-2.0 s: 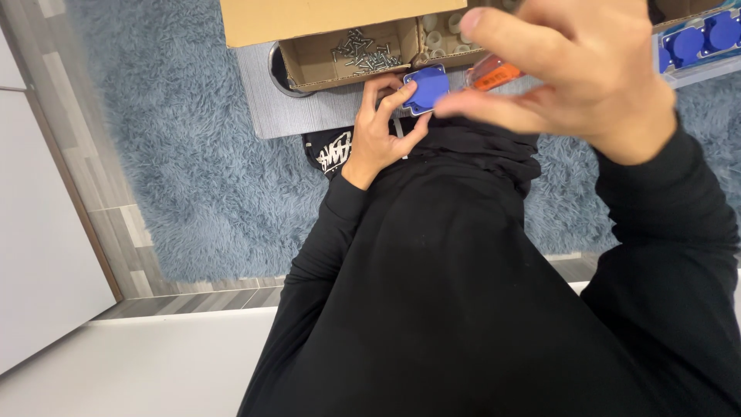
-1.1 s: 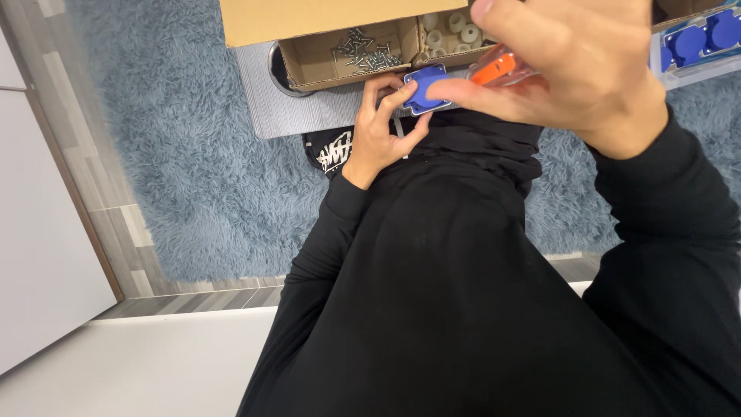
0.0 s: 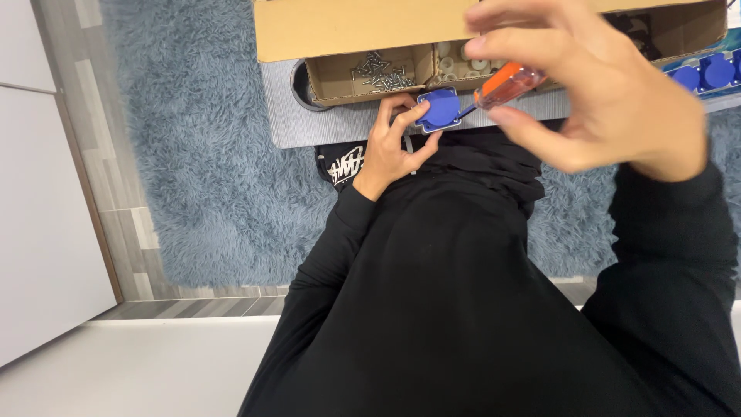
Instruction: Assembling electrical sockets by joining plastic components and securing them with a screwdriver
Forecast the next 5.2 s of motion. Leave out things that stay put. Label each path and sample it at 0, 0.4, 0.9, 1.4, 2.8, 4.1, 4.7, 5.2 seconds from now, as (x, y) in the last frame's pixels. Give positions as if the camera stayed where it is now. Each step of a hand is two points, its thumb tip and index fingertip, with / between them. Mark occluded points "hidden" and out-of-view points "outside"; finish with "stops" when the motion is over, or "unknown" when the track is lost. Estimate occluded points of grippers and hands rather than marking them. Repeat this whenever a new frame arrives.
right hand: (493, 108)/(479, 49) (476, 112)/(484, 47) (483, 104)/(479, 53) (475, 114)/(487, 50) (456, 106)/(494, 53) (507, 120)/(487, 61) (461, 130)/(488, 50) (474, 110)/(492, 51)

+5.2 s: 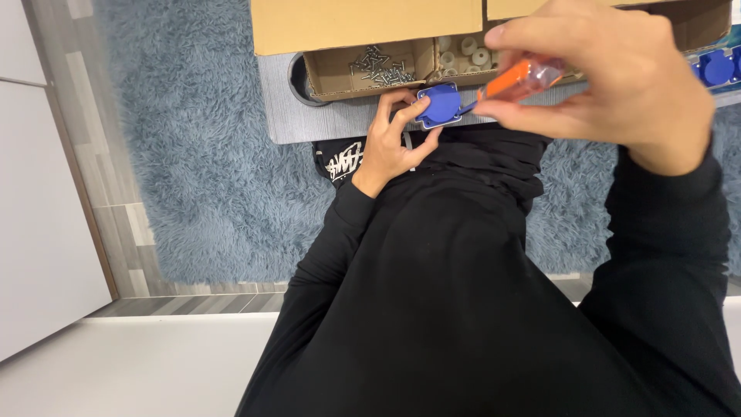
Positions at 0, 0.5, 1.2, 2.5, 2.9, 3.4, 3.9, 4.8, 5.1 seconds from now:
blue and white electrical socket: (439, 105) (440, 105) (438, 105) (437, 107) (425, 116) (426, 114) (421, 117) (407, 118) (407, 118)
orange-handled screwdriver: (508, 81) (504, 87) (506, 91) (566, 59) (471, 56) (457, 55) (498, 55) (589, 89) (588, 94)
left hand: (438, 127)/(425, 100) (438, 126)/(425, 99) (437, 128)/(424, 100) (438, 129)/(425, 102) (441, 137)/(413, 119) (452, 138)/(419, 123) (437, 137)/(422, 110) (397, 112)/(379, 80) (406, 107)/(404, 88)
right hand: (475, 105)/(495, 44) (500, 106)/(484, 55) (459, 92)/(499, 42) (552, 67)/(645, 1) (467, 67)/(505, 35) (448, 66)/(480, 38) (496, 65)/(543, 37) (636, 87)/(676, 77) (632, 94)/(673, 80)

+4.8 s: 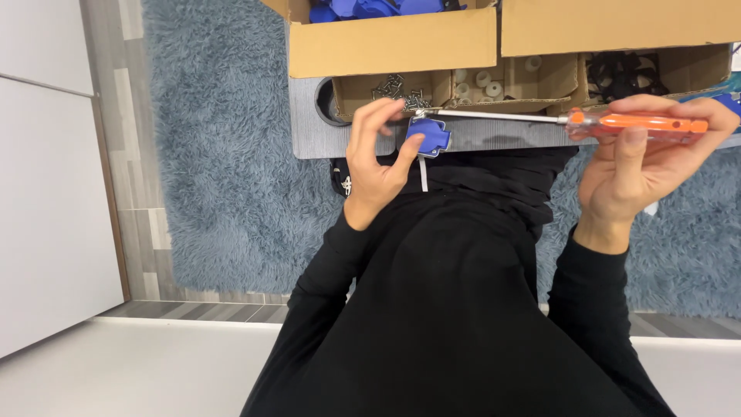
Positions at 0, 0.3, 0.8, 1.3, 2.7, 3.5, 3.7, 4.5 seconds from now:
orange-handled screwdriver: (596, 122) (595, 125) (600, 120) (609, 118) (599, 122) (511, 74) (506, 74) (490, 64)
small metal screw: (415, 112) (415, 125) (422, 111) (430, 102) (439, 156) (446, 119) (446, 121) (443, 125)
left hand: (417, 134)/(401, 105) (425, 129)/(425, 113) (417, 112)/(418, 96) (410, 95)/(414, 81) (435, 153)/(431, 124) (449, 153)/(415, 120) stops
right hand: (640, 122)/(677, 114) (636, 127)/(674, 116) (641, 121)/(682, 112) (650, 119)/(691, 111) (636, 120)/(629, 88) (506, 78)/(532, 51) (495, 87)/(525, 50) (465, 84)/(498, 14)

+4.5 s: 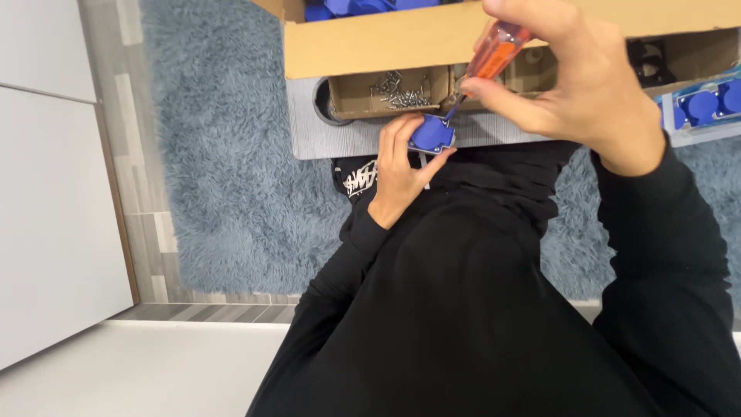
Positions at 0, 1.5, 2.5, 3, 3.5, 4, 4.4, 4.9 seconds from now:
orange-handled screwdriver: (491, 59) (477, 67) (471, 77) (476, 59) (474, 78) (475, 80) (474, 86) (471, 77)
right hand: (466, 81)/(498, 8) (450, 94)/(458, 21) (472, 95)/(442, 41) (436, 71)/(459, 13) (477, 91)/(441, 41) (433, 86)/(454, 31) (480, 103)/(442, 50) (423, 93)/(455, 35)

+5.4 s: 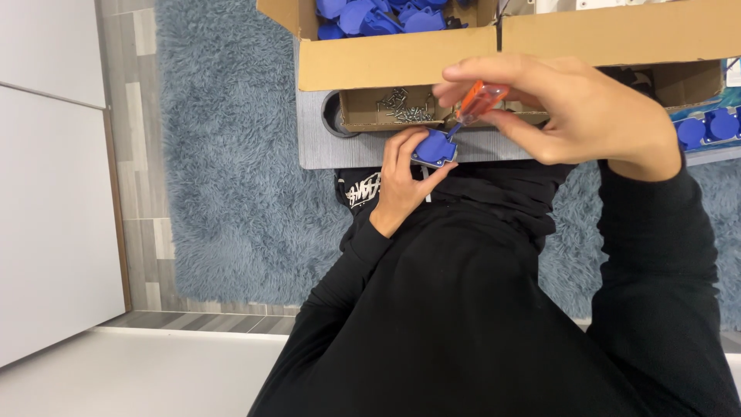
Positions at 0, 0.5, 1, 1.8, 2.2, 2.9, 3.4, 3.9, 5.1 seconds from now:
blue and white electrical socket: (435, 148) (434, 149) (436, 150) (434, 149) (434, 149) (434, 149) (445, 161) (465, 175) (457, 178)
orange-handled screwdriver: (476, 102) (474, 101) (474, 104) (471, 100) (474, 102) (481, 202) (468, 191) hidden hidden
left hand: (454, 161)/(425, 132) (453, 162)/(424, 133) (453, 162)/(425, 133) (453, 159)/(423, 135) (454, 159)/(424, 135) (455, 161)/(426, 134) (458, 181)/(433, 141) (467, 204)/(452, 149) (468, 211)/(460, 148)
right hand: (484, 114)/(449, 71) (440, 108)/(460, 63) (468, 125)/(452, 81) (435, 114)/(468, 71) (440, 109)/(479, 73) (481, 216)/(461, 176) (457, 202)/(460, 184) (517, 158)/(464, 158) (471, 194)/(477, 138)

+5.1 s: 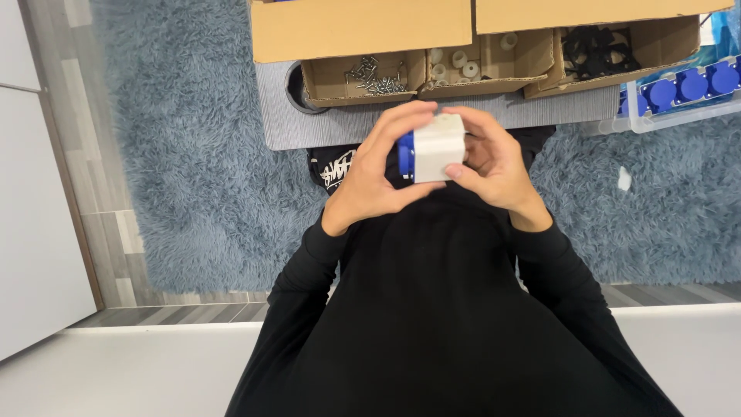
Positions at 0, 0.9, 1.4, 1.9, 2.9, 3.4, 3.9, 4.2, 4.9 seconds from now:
blue and white electrical socket: (432, 149) (435, 139) (424, 129) (421, 142) stops
left hand: (445, 185)/(434, 116) (437, 180)/(424, 109) (430, 162)/(417, 99) (419, 178)/(413, 102) (433, 167)/(420, 109) (430, 174)/(415, 103) (440, 181)/(427, 115) (430, 170)/(418, 106) (432, 174)/(420, 107)
right hand: (447, 167)/(452, 105) (440, 162)/(452, 97) (439, 176)/(447, 91) (428, 169)/(429, 136) (428, 185)/(437, 104) (433, 176)/(437, 130) (443, 157)/(446, 102) (437, 173)/(441, 128) (440, 172)/(443, 134)

